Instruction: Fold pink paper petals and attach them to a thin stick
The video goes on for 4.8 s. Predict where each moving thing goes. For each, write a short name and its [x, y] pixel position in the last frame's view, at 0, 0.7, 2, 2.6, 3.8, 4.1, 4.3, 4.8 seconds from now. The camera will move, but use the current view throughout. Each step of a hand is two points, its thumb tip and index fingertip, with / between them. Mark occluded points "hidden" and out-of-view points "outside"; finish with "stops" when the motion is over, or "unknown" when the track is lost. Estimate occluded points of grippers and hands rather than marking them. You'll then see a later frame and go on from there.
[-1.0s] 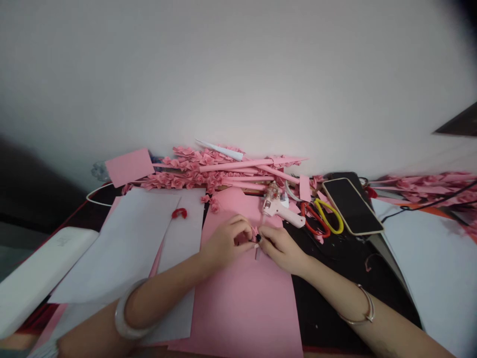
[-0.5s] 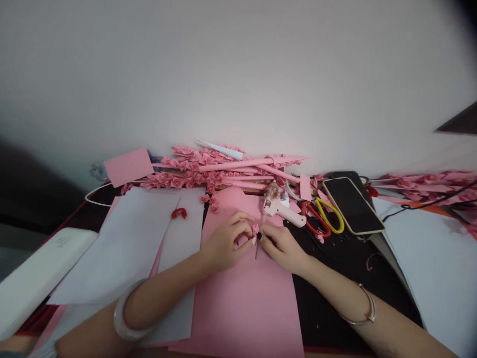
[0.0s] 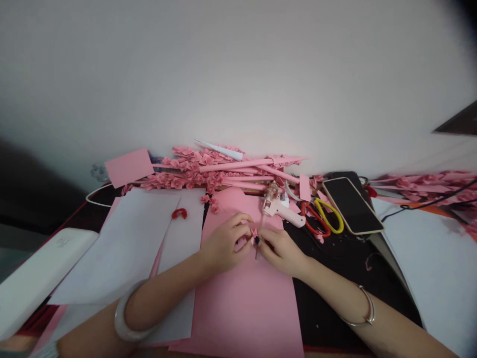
left hand: [247, 240]/[251, 242] [247, 245]/[250, 245] [246, 236]/[249, 243] [254, 235]/[254, 246] [252, 240]/[251, 250] [261, 243]/[254, 251] stops

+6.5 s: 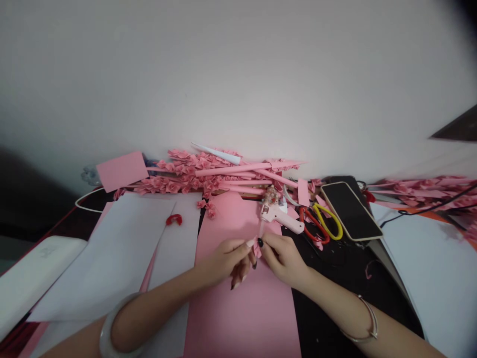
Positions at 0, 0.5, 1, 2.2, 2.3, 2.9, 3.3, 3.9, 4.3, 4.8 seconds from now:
small pink paper flower: [256, 250] [256, 250] [257, 250] [253, 235] [251, 238] [249, 240] [249, 238] [241, 232] [239, 227] [238, 227]
left hand: [254, 240]/[254, 265] [257, 242]/[254, 262] [259, 250]/[253, 262] [253, 243]/[251, 239] [254, 245]/[248, 240] [251, 245]/[247, 237] [255, 247]/[253, 239] [246, 235]/[244, 233] [244, 232]/[242, 226] [243, 231]/[243, 221]
right hand: [260, 244]/[269, 259] [261, 246]/[267, 260] [261, 247]/[262, 260] [257, 240]/[267, 253] [256, 243]/[266, 256] [257, 247]/[258, 255] [259, 246]/[258, 253] [267, 236]/[264, 237] [279, 221]/[281, 202] [286, 218]/[285, 202]

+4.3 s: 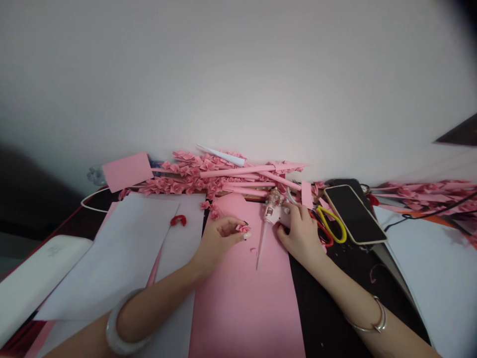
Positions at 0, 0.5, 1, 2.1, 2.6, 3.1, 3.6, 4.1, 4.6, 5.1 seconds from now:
small pink paper flower: [243, 229] [242, 229] [243, 229] [245, 233] [243, 232] [243, 229] [244, 230] [253, 245] [256, 250] [255, 248]
pale pink hot glue gun: [277, 213] [285, 210] [305, 207] [285, 231] [284, 232] [294, 223] [279, 212] stops
left hand: [249, 234]/[246, 228] [248, 233]/[247, 223] [247, 236]/[245, 227] [247, 240]/[247, 234] [247, 239]/[247, 234] [247, 235]/[243, 232] [248, 236]/[244, 231] [258, 255]/[255, 248] [259, 259]/[257, 253] [259, 257]/[257, 251]
right hand: [283, 223]/[284, 205] [289, 220]/[288, 205] [294, 218]/[296, 220] [280, 240]/[275, 234] [280, 239]/[277, 238] [287, 229]/[285, 226] [289, 221]/[287, 202] [270, 257]/[262, 242] [268, 254]/[263, 248] [267, 252]/[263, 247]

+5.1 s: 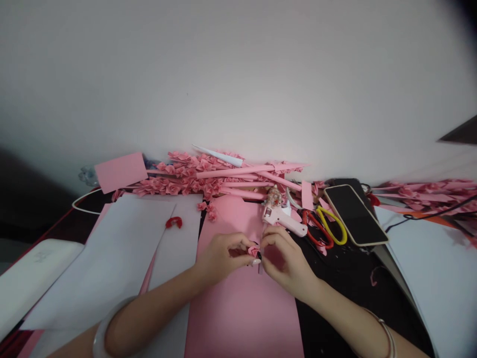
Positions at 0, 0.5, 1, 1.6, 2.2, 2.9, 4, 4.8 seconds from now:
small pink paper flower: [253, 252] [254, 250] [251, 240] [248, 236] [249, 237] [247, 235] [255, 246] [257, 246]
left hand: [257, 260]/[256, 254] [257, 255]/[258, 252] [254, 246]/[253, 242] [254, 239]/[251, 238] [253, 240]/[250, 238] [252, 239]/[250, 237] [257, 254]/[263, 251] [258, 255]/[266, 246]
right hand: [266, 255]/[261, 250] [266, 252]/[262, 249] [272, 245]/[264, 239] [336, 206]/[358, 193] [335, 206]/[364, 202] [276, 242]/[267, 242] [267, 252]/[263, 251] [267, 250]/[265, 253]

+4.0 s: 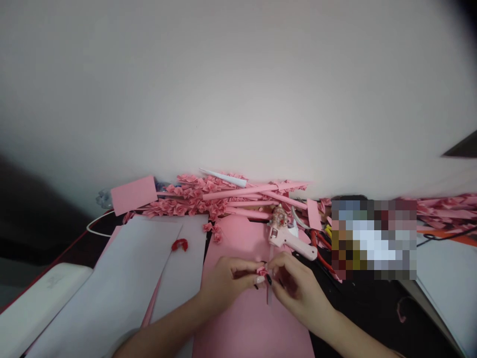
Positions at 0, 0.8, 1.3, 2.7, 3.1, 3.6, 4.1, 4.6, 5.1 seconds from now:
left hand: [264, 280]/[270, 276] [265, 282]/[273, 271] [263, 273]/[271, 267] [265, 283]/[269, 277] [264, 280]/[271, 271] [259, 267]/[267, 265] [261, 275]/[262, 265] [265, 282]/[267, 278] [267, 282]/[266, 278]
right hand: [274, 278]/[270, 277] [274, 275]/[272, 279] [277, 273]/[275, 279] [274, 277]/[276, 288] [274, 277]/[271, 283] [277, 263]/[276, 275] [271, 270]/[269, 271] [269, 269]/[275, 279] [268, 266]/[278, 277]

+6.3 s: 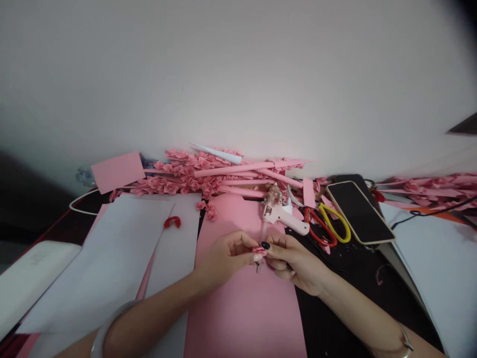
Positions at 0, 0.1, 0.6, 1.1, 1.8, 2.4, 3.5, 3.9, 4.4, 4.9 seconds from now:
left hand: [263, 256]/[258, 251] [262, 256]/[257, 251] [259, 259]/[257, 255] [261, 260]/[261, 261] [260, 259]/[258, 253] [261, 255]/[259, 251] [258, 260]/[259, 253] [257, 258]/[255, 252] [259, 258]/[256, 254] [261, 260]/[257, 256]

